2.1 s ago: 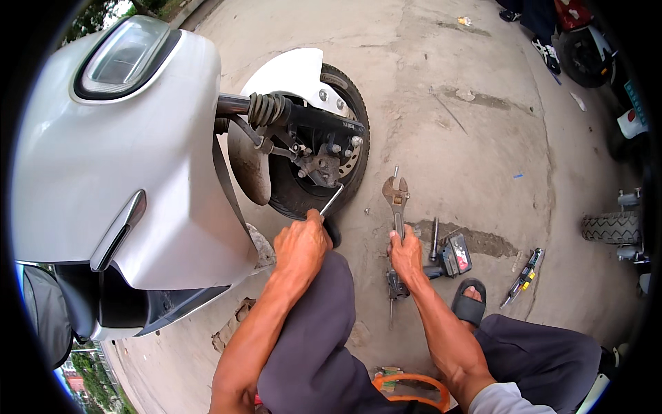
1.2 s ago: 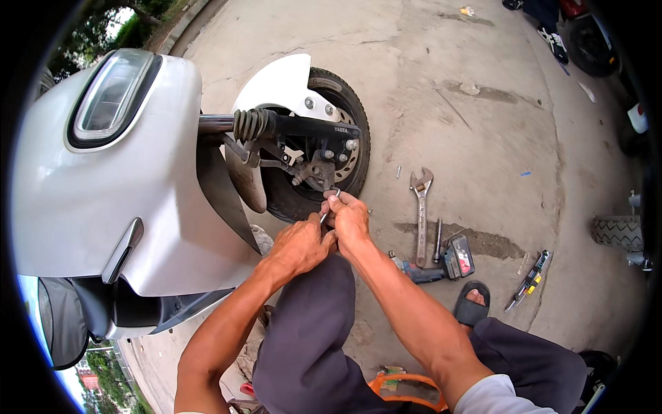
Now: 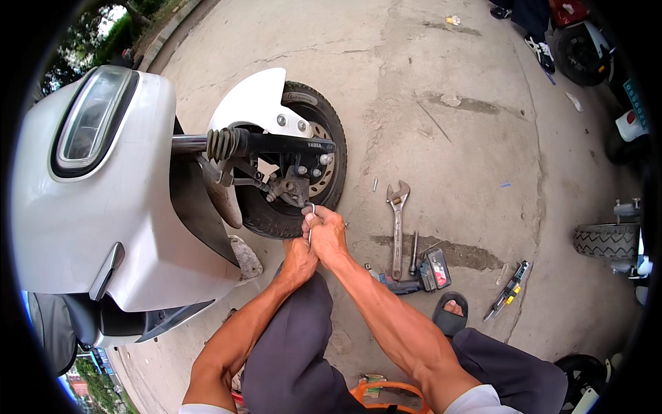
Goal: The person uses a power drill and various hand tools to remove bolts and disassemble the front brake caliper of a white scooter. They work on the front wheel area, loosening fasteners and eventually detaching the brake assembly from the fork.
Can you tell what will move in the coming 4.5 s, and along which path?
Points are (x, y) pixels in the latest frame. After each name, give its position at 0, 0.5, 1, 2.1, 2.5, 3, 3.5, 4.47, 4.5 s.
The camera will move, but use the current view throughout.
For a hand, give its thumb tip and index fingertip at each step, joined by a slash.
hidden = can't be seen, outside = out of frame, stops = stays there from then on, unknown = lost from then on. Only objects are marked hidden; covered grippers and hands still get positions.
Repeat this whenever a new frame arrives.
L-shaped hex key: (310, 228) (328, 209) (321, 166) (298, 233) (298, 233) (298, 233) (306, 227) (300, 219) (299, 216)
left hand: (321, 230)/(317, 235) (305, 243)/(296, 232) (288, 241)/(290, 237) (242, 394)/(251, 386) (274, 221)/(280, 223) (300, 218)/(290, 212) (306, 222)/(307, 221) (293, 202)/(298, 204) (293, 202)/(299, 204)
right hand: (307, 214)/(303, 213) (323, 221)/(326, 219) (301, 182)/(319, 155) (315, 409)/(333, 396) (318, 278)/(322, 284) (337, 239)/(338, 240) (333, 251)/(338, 252) (306, 242)/(308, 229) (306, 240)/(307, 230)

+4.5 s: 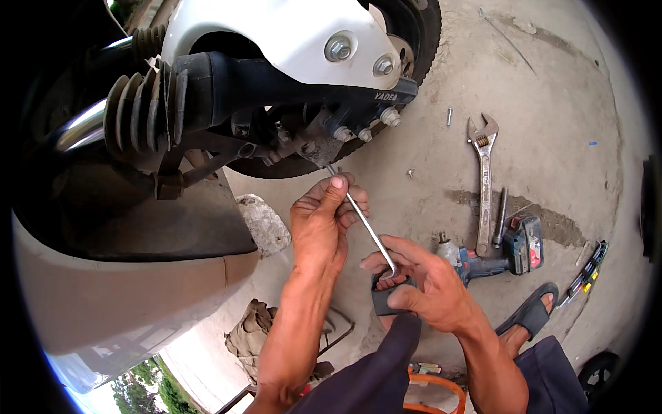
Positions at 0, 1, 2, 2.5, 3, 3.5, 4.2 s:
L-shaped hex key: (365, 221) (370, 215) (375, 221) (371, 222) (376, 220) (468, 208) (450, 180)
silver pin bolt: hidden hidden hidden hidden hidden (359, 173) (437, 151)
left hand: (340, 179)/(350, 180) (337, 174)/(347, 175) (328, 170)/(341, 170) (327, 173)/(340, 172) (319, 165)/(337, 164) (371, 176)/(380, 182) (467, 250)/(454, 230)
right hand: (384, 274)/(381, 243) (369, 224)/(374, 232) (362, 208)/(369, 222) (356, 219)/(367, 228) (350, 222)/(359, 220) (466, 209)/(473, 217) (532, 235)/(540, 213)

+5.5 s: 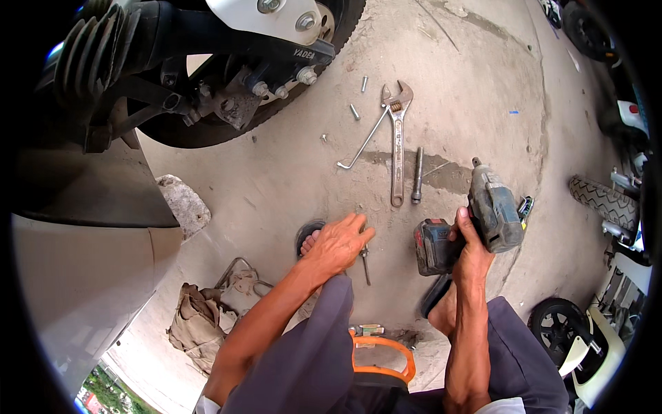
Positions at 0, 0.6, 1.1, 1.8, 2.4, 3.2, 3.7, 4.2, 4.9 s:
cordless impact driver: (476, 223) (484, 252) (435, 270) (384, 286) (383, 253) (386, 249) (389, 248) (382, 243) (389, 247)
long socket bit: (418, 175) (419, 172) (331, 177) (296, 164) (301, 133) stops
left hand: (362, 241)/(358, 243) (421, 205)/(422, 199) (355, 195)/(358, 180) (318, 199)/(313, 189) (292, 148)/(316, 143) (255, 122)/(260, 82) (251, 117)/(266, 84) (230, 113)/(257, 87) (243, 102)/(274, 79)
right hand: (462, 210)/(465, 211) (457, 243)/(468, 236) (394, 275)/(400, 257) (357, 266)/(363, 227) (336, 254)/(338, 230) (358, 234)/(360, 219) (353, 230)/(361, 211) (340, 235)/(349, 215) (350, 239)/(347, 223)

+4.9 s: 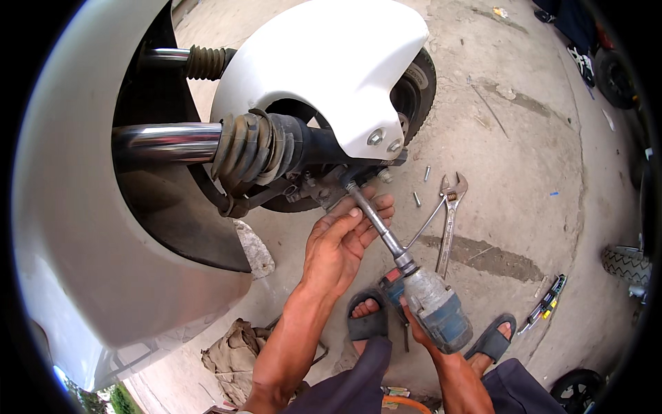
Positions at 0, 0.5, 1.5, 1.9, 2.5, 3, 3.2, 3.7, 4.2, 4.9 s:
cordless impact driver: (429, 306) (429, 310) (433, 302) (423, 304) (435, 300) (431, 299) (429, 302) (434, 303) (506, 282) (505, 270)
long socket bit: (380, 226) (377, 232) (394, 233) (391, 226) (390, 227) (394, 225) (394, 226) (392, 228) (501, 212) (513, 214)
hex-head bolt: (351, 186) (351, 190) (412, 201) stops
hex-head bolt: (364, 186) (364, 186) (364, 186) (364, 186) (364, 186) (362, 188) (365, 186) (365, 189) (424, 206) hidden
left hand: (358, 211)/(372, 191) (348, 188)/(372, 180) (390, 214)/(404, 212) (383, 208)/(393, 210) (365, 208)/(386, 206) (350, 196)/(378, 191) (354, 191)/(378, 184) (362, 190)/(382, 188) (426, 213)/(434, 225) (303, 364)/(284, 347)
right hand: (404, 301)/(404, 290) (410, 302)/(414, 290) (417, 295)/(421, 278) (397, 298)/(402, 285) (406, 287)/(409, 273) (403, 289)/(406, 296) (404, 293)/(405, 298) (411, 299)/(418, 282) (492, 285)/(503, 270) (360, 263)/(394, 217)

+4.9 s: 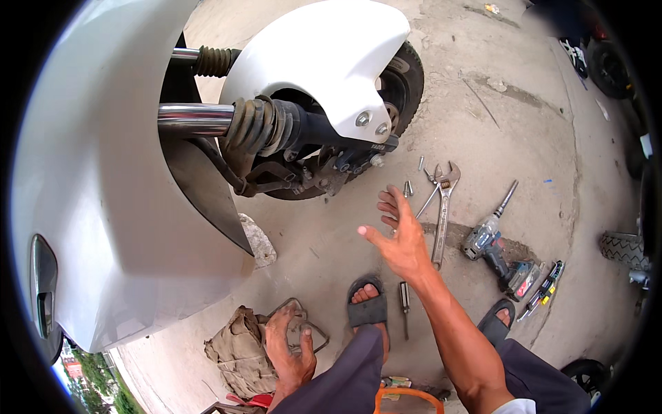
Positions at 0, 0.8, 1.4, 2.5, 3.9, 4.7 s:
brake caliper: (328, 176) (301, 310) outside hidden outside outside
tied brown cloth pad: (248, 350) (244, 360) (249, 382) (350, 377) (339, 279) (339, 279)
left hand: (307, 330)/(290, 311) (233, 400)/(216, 400) outside unknown
right hand: (362, 230)/(392, 190) (268, 337)/(263, 335) unknown

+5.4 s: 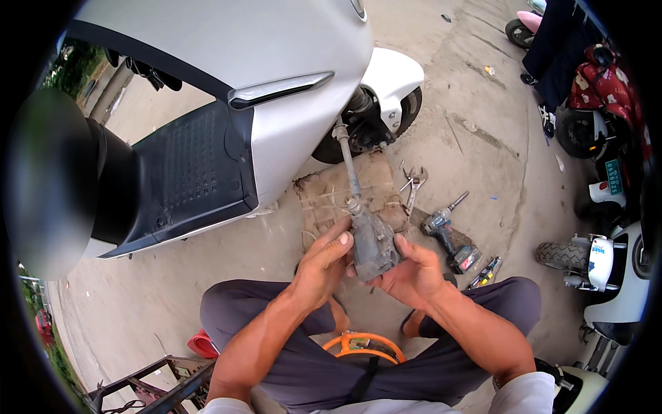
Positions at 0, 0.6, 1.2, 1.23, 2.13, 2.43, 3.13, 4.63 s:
brake caliper: (373, 244) (370, 241) (385, 231) (384, 231) (357, 237) (345, 241) (325, 229) (342, 220)
metal screwdriver: (377, 281) (377, 281) (377, 281) (377, 281) (377, 281) (377, 281) (377, 274) (393, 217)
left hand: (345, 234)/(365, 218) (356, 230)/(356, 211) (370, 247)/(361, 226) (369, 246)/(361, 226) (369, 268)/(350, 216) (362, 272)/(329, 216) (345, 252)/(304, 206) (360, 238)/(330, 197)
right hand: (403, 233)/(361, 235) (385, 243)/(376, 217) (384, 249)/(394, 213) (383, 249)/(394, 213) (385, 234)/(359, 228) (372, 239)/(351, 243) (380, 269)/(374, 263) (409, 234)/(409, 216)

